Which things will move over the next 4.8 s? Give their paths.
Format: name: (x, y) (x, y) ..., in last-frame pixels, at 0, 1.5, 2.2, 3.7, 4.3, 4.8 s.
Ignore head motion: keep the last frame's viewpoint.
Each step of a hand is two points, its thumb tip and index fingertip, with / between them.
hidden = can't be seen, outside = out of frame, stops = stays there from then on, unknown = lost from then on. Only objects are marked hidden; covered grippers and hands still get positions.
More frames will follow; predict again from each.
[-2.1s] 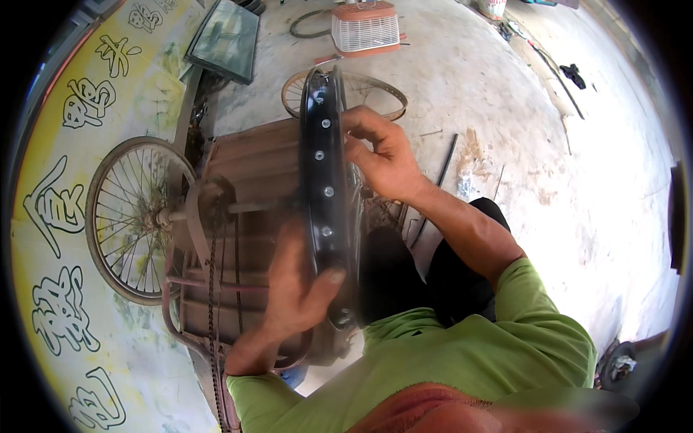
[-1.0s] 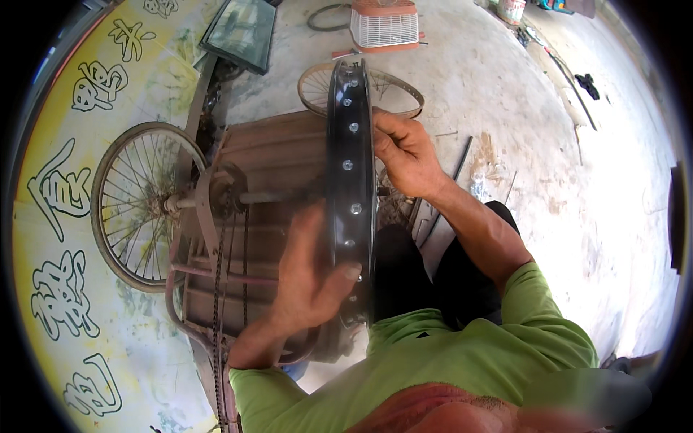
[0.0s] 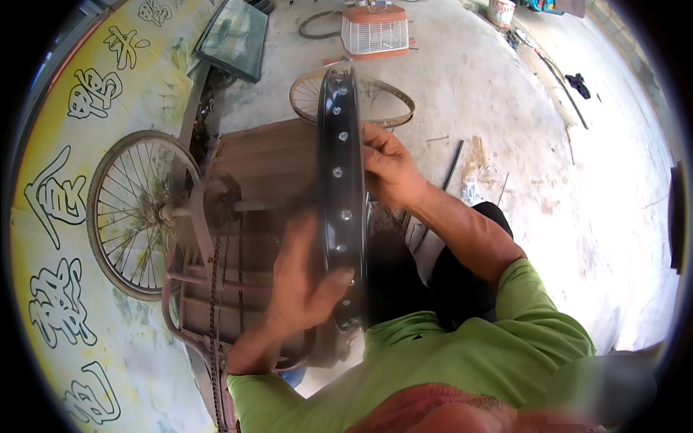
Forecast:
right hand: (358, 138)/(338, 140) (357, 146)/(336, 139) (362, 155)/(335, 133) (355, 140)/(335, 141) (359, 144)/(336, 144) (362, 143)/(332, 139)

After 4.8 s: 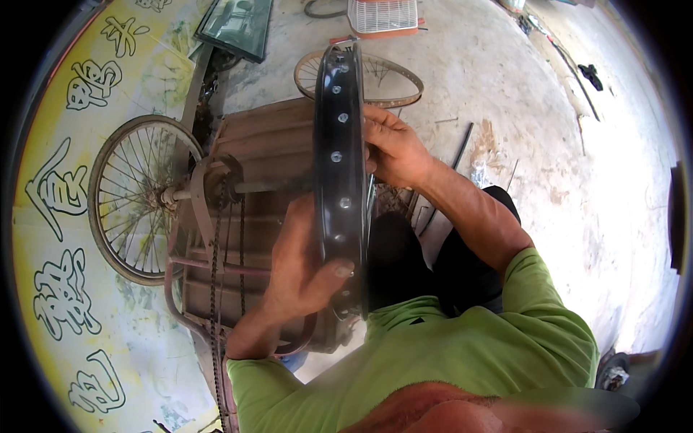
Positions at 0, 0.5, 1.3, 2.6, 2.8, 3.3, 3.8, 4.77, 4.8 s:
left hand: (348, 261)/(331, 195) (343, 261)/(317, 187) (323, 261)/(276, 185) (321, 253)/(299, 190) (326, 247)/(311, 189) (327, 242)/(313, 183) (335, 239)/(317, 182) (339, 236)/(318, 172) (335, 238)/(314, 174)
right hand: (364, 122)/(331, 117) (361, 199)/(350, 193) (338, 73)/(336, 90) (354, 114)/(352, 108) (356, 141)/(354, 127) (343, 129)/(331, 126) (345, 125)/(337, 126) (363, 156)/(346, 145) (361, 149)/(347, 140)

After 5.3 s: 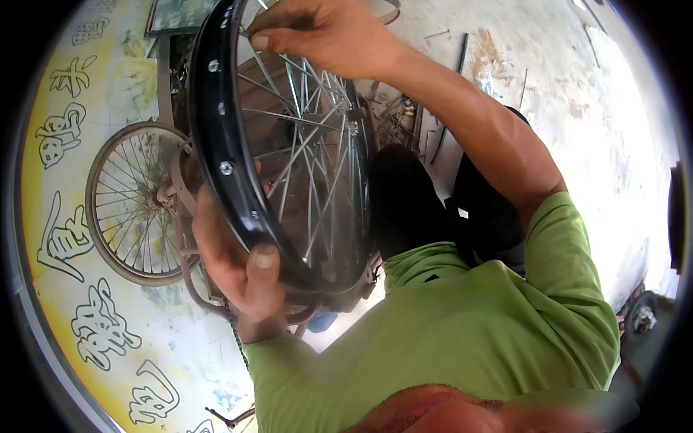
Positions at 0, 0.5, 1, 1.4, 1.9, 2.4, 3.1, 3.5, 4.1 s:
black-rimmed spoked wheel: (287, 135) (298, 143) (291, 140) (288, 142) (287, 133) (291, 136) (302, 117) (308, 120) (288, 148)
left hand: (269, 249)/(210, 170) (296, 301)/(219, 192) (290, 284)/(215, 190) (335, 283)/(218, 187) (322, 254)/(210, 181) (327, 262)/(218, 184) (311, 269)/(194, 210) (288, 264)/(189, 217) (252, 294)/(171, 265)
right hand: (259, 40)/(255, 36) (281, 40)/(269, 39) (305, 13)/(298, 20) (287, 48)/(287, 36) (298, 33)/(290, 37) (313, 31)/(312, 34) (445, 103)/(436, 108) (403, 109)/(398, 116) (363, 149)/(362, 156)

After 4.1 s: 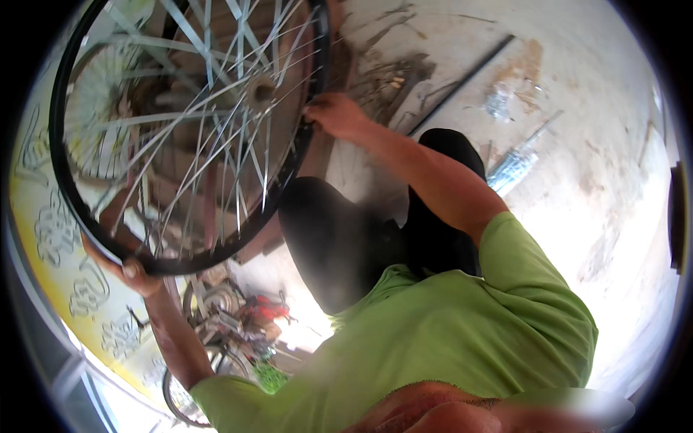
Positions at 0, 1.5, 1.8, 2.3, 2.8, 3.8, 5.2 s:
black-rimmed spoked wheel: (200, 108) (212, 177) (214, 172) (217, 180) (220, 185) (225, 194) (211, 219)
left hand: (125, 262)/(84, 223) (76, 217)/(76, 165) (106, 247)/(88, 196) (126, 246)/(102, 196) (150, 249)/(122, 187) (208, 251)/(193, 206) (198, 289)/(188, 249)
right hand: (308, 110)/(309, 114) (286, 182)/(291, 172) (284, 186)/(284, 174) (269, 198)/(283, 186) (273, 186)/(290, 172) (248, 199)/(270, 206) (262, 198)/(271, 205)

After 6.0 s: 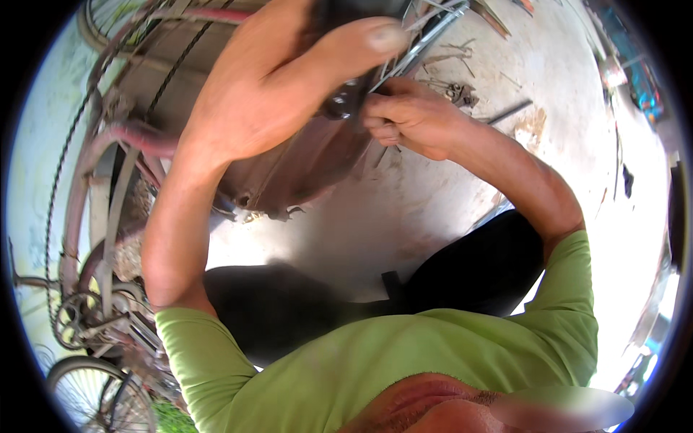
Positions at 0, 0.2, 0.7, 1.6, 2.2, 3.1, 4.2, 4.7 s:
black-rimmed spoked wheel: (384, 38) (378, 28) (376, 14) (393, 4) (395, 3) outside outside outside
left hand: (365, 29)/(350, 5) (339, 25)/(325, 4) (345, 29)/(315, 17) (362, 38)/outside (360, 16)/outside (355, 25)/outside (343, 30)/outside (214, 28)/outside
right hand: (359, 107)/(375, 118) (349, 105)/(355, 123) (329, 101)/(347, 128) (360, 94)/(362, 66) (356, 99)/(354, 86) (352, 100)/(353, 91) (332, 78)/(326, 59) (318, 93)/(306, 69)

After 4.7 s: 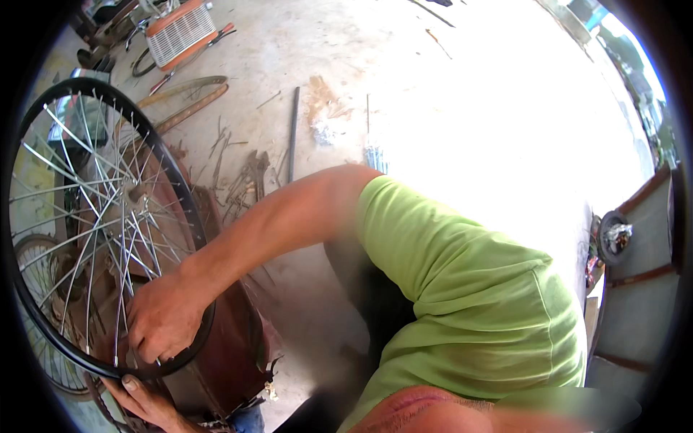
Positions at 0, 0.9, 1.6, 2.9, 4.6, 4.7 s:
black-rimmed spoked wheel: (110, 222) (97, 296) (105, 284) (98, 275) (97, 298) (96, 299)
left hand: (117, 376)/(99, 357) (135, 384)/(98, 339) (138, 384)/(97, 342) (155, 386)/(108, 349) (158, 379)/(111, 338) (161, 378)/(113, 338)
right hand: (166, 361)/(153, 356) (131, 355)/(119, 347) (144, 348)/(131, 341) (148, 351)/(137, 346) (42, 291)/(57, 283) (39, 287)/(57, 290)

